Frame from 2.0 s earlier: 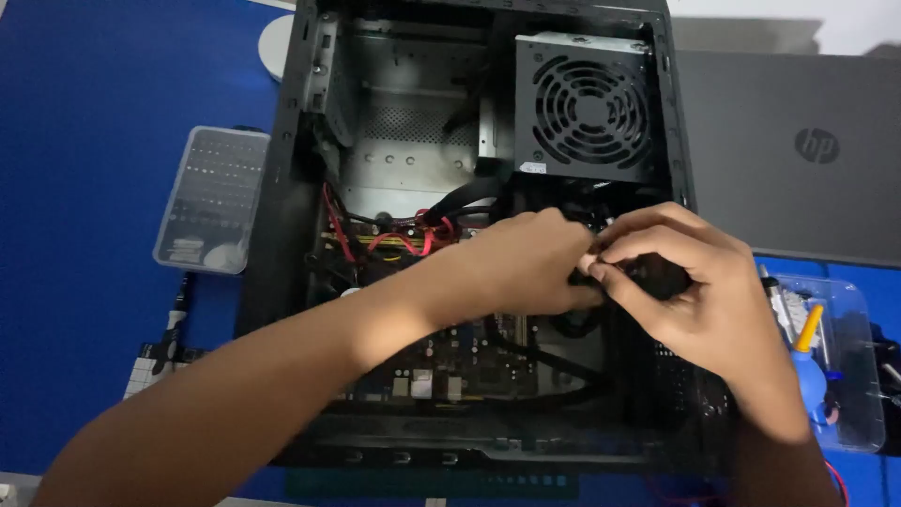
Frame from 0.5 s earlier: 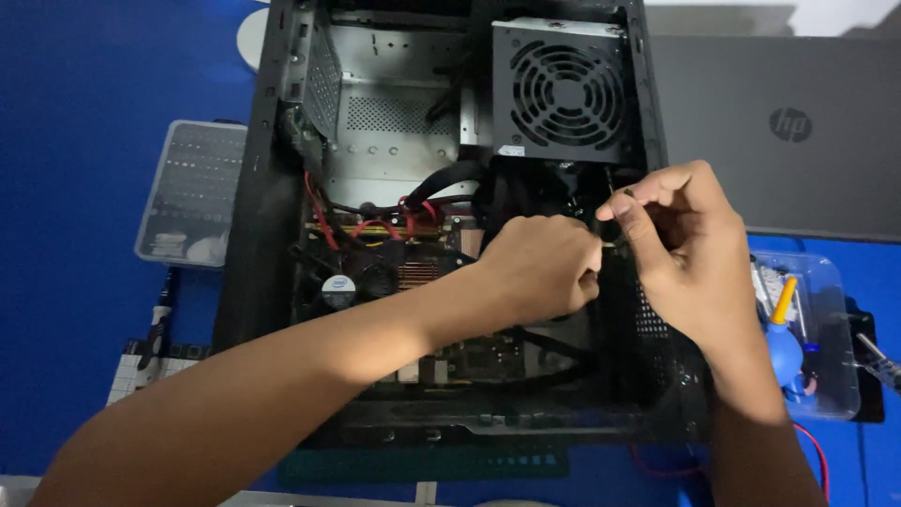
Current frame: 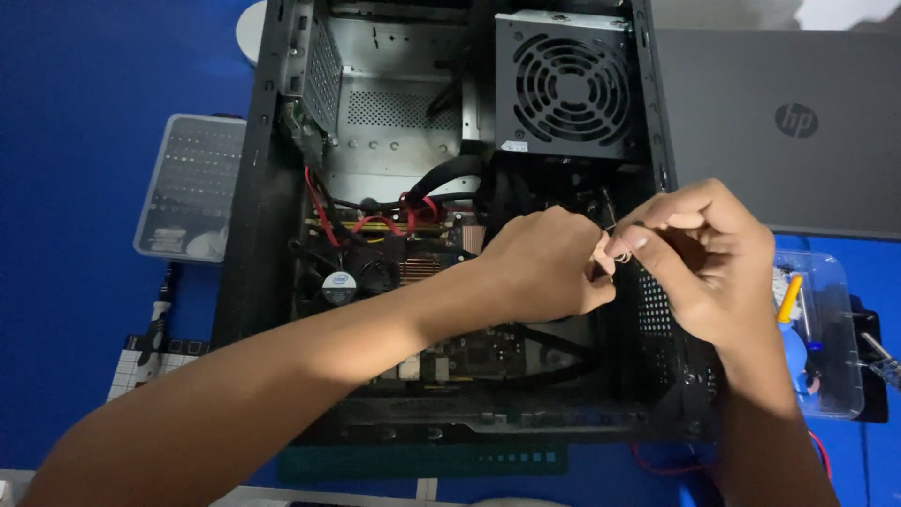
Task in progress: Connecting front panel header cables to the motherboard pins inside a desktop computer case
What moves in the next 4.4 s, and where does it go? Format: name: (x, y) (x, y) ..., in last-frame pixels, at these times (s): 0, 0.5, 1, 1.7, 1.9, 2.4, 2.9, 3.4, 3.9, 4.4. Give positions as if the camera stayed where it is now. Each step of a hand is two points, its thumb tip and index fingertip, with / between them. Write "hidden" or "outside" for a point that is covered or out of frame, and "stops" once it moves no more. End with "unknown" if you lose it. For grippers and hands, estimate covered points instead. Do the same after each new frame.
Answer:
thin yellow and black header cable bundle: (618, 253) (557, 286) (523, 272) (519, 282) (517, 286) (514, 287) (514, 291) (512, 290) stops
left hand: (598, 284)/(568, 289) (538, 295)/(511, 295) (468, 326)/(443, 344) (480, 295)/(478, 299) (479, 313)/(478, 296) (474, 308)/(477, 290) (470, 310)/(478, 295) (467, 306)/(475, 290) (469, 309)/(478, 287) (473, 313)/(484, 282)
right hand: (629, 233)/(651, 233) (570, 305)/(570, 291) (534, 323)/(536, 321) (537, 304)/(547, 322) (537, 304)/(548, 324) (531, 302)/(541, 325) (527, 318)/(538, 327) stops

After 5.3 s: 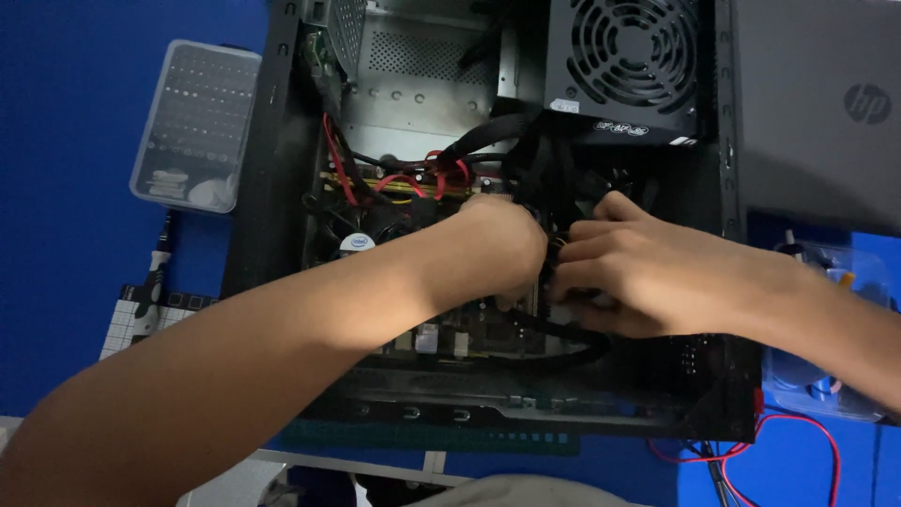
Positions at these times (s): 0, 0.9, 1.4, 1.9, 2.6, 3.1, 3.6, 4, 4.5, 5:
left hand: (510, 310)/(517, 268) (507, 309)/(520, 258) (505, 317)/(528, 256) (500, 298)/(511, 259) (498, 280)/(522, 257) (502, 294)/(527, 264) (495, 324)/(527, 247) (494, 320)/(540, 225) (497, 321)/(523, 253) (499, 290)/(522, 272)
right hand: (566, 321)/(566, 313) (561, 295)/(558, 306) (563, 288)/(538, 303) (558, 288)/(574, 302) (560, 280)/(587, 294) (561, 278)/(582, 293) (571, 278)/(540, 305) (574, 277)/(503, 309) (574, 278)/(500, 304) (561, 286)/(566, 292)

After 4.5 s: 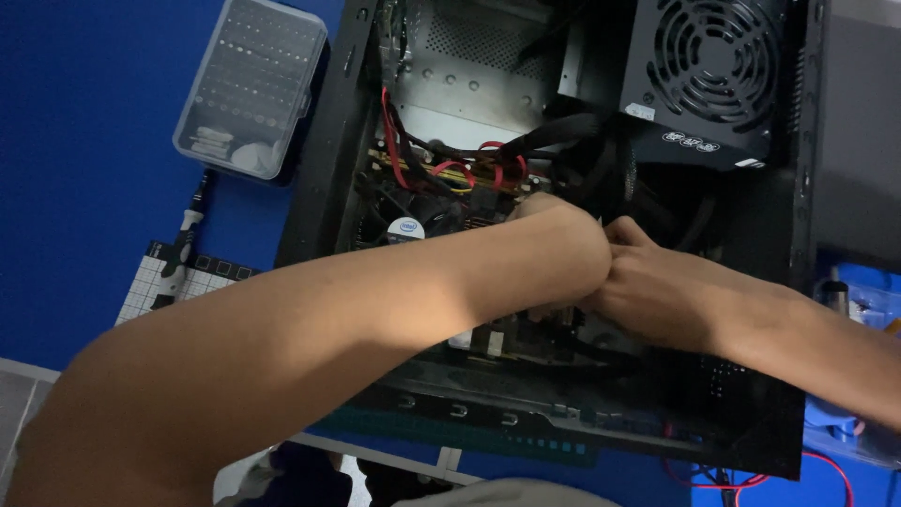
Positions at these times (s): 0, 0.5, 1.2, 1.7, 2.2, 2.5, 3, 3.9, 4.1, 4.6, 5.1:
left hand: (539, 321)/(567, 255) (543, 290)/(563, 274) (546, 275)/(559, 268) (548, 284)/(568, 256) (541, 318)/(570, 252) (546, 307)/(566, 262) (551, 278)/(550, 272) (557, 313)/(562, 273) (549, 302)/(563, 273) (546, 309)/(562, 272) (549, 320)/(562, 275)
right hand: (620, 287)/(540, 304) (607, 293)/(610, 300) (598, 296)/(617, 309) (623, 275)/(570, 302) (623, 285)/(545, 308) (623, 292)/(530, 294) (602, 301)/(606, 306) (682, 310)/(691, 334) (678, 312)/(695, 334) (668, 312)/(685, 335) (713, 311)/(699, 314)

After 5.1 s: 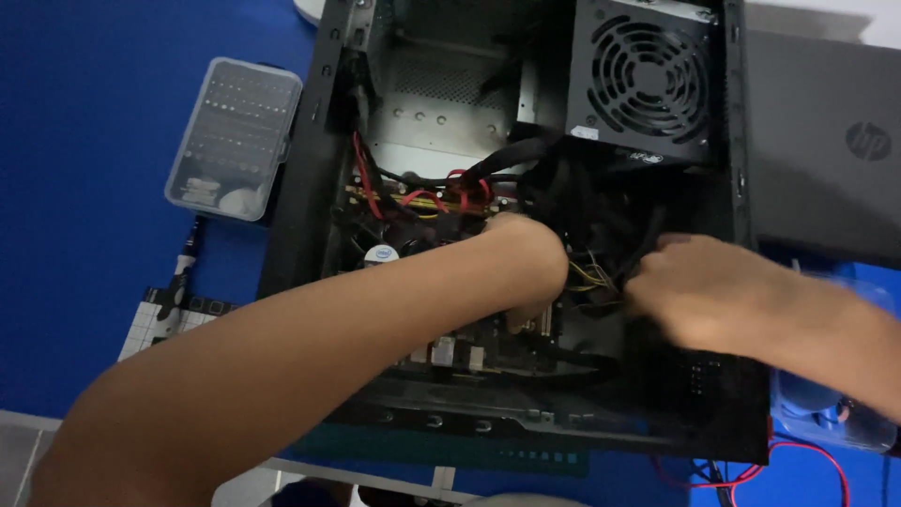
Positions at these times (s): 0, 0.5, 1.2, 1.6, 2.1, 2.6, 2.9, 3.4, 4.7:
left hand: (517, 332)/(529, 289) (518, 333)/(538, 287) (515, 334)/(537, 286) (518, 332)/(533, 285) (519, 332)/(536, 283) (518, 332)/(539, 280) (518, 333)/(546, 275) (521, 333)/(551, 281) (516, 313)/(534, 286)
right hand: (672, 311)/(661, 316) (660, 261)/(639, 244) (684, 250)/(658, 237) (654, 297)/(633, 287) (591, 281)/(598, 272) (609, 293)/(598, 293) (592, 305)/(576, 308) (575, 321)/(548, 305) (575, 319)/(577, 325)

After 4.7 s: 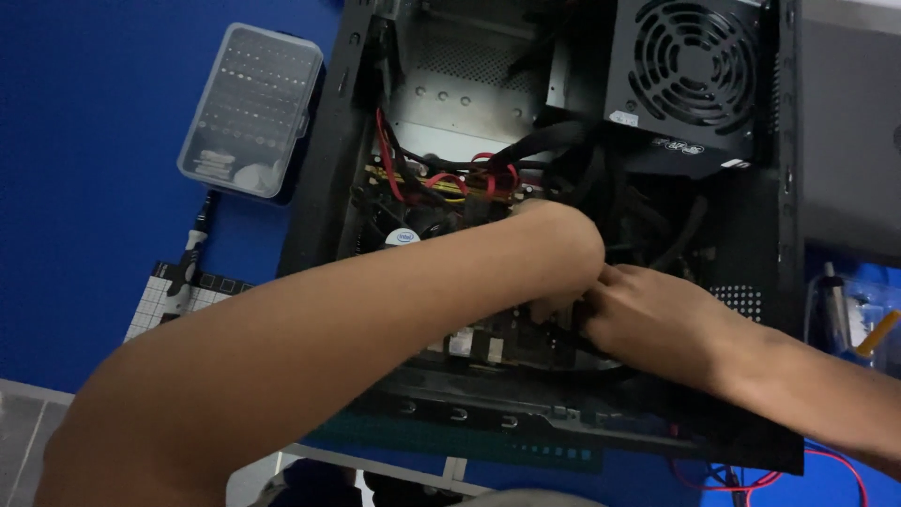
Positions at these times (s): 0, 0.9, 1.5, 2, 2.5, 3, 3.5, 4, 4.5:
left hand: (539, 306)/(557, 279) (547, 307)/(562, 280) (533, 322)/(558, 273) (541, 323)/(556, 280) (538, 323)/(555, 279) (530, 323)/(549, 277) (523, 319)/(578, 267) (541, 315)/(577, 272) (537, 318)/(562, 277)

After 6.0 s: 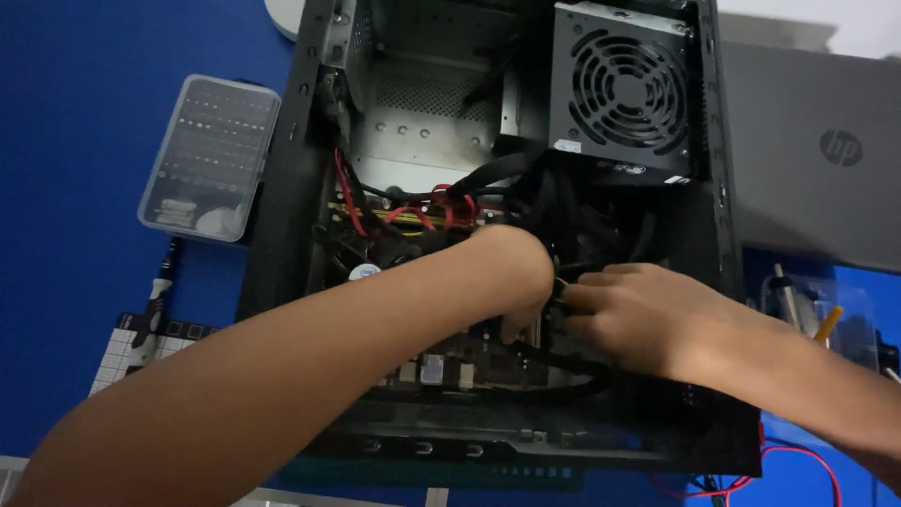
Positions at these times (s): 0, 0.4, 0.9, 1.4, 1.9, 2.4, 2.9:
left hand: (500, 340)/(516, 296) (504, 337)/(515, 294) (505, 335)/(514, 293) (501, 340)/(511, 298) (474, 328)/(526, 284) (498, 351)/(517, 303) (494, 350)/(528, 299)
right hand: (576, 337)/(590, 332) (572, 333)/(577, 337) (561, 327)/(566, 338) (556, 335)/(566, 333) (565, 340)/(560, 329) (571, 348)/(547, 330) (563, 333)/(523, 322)

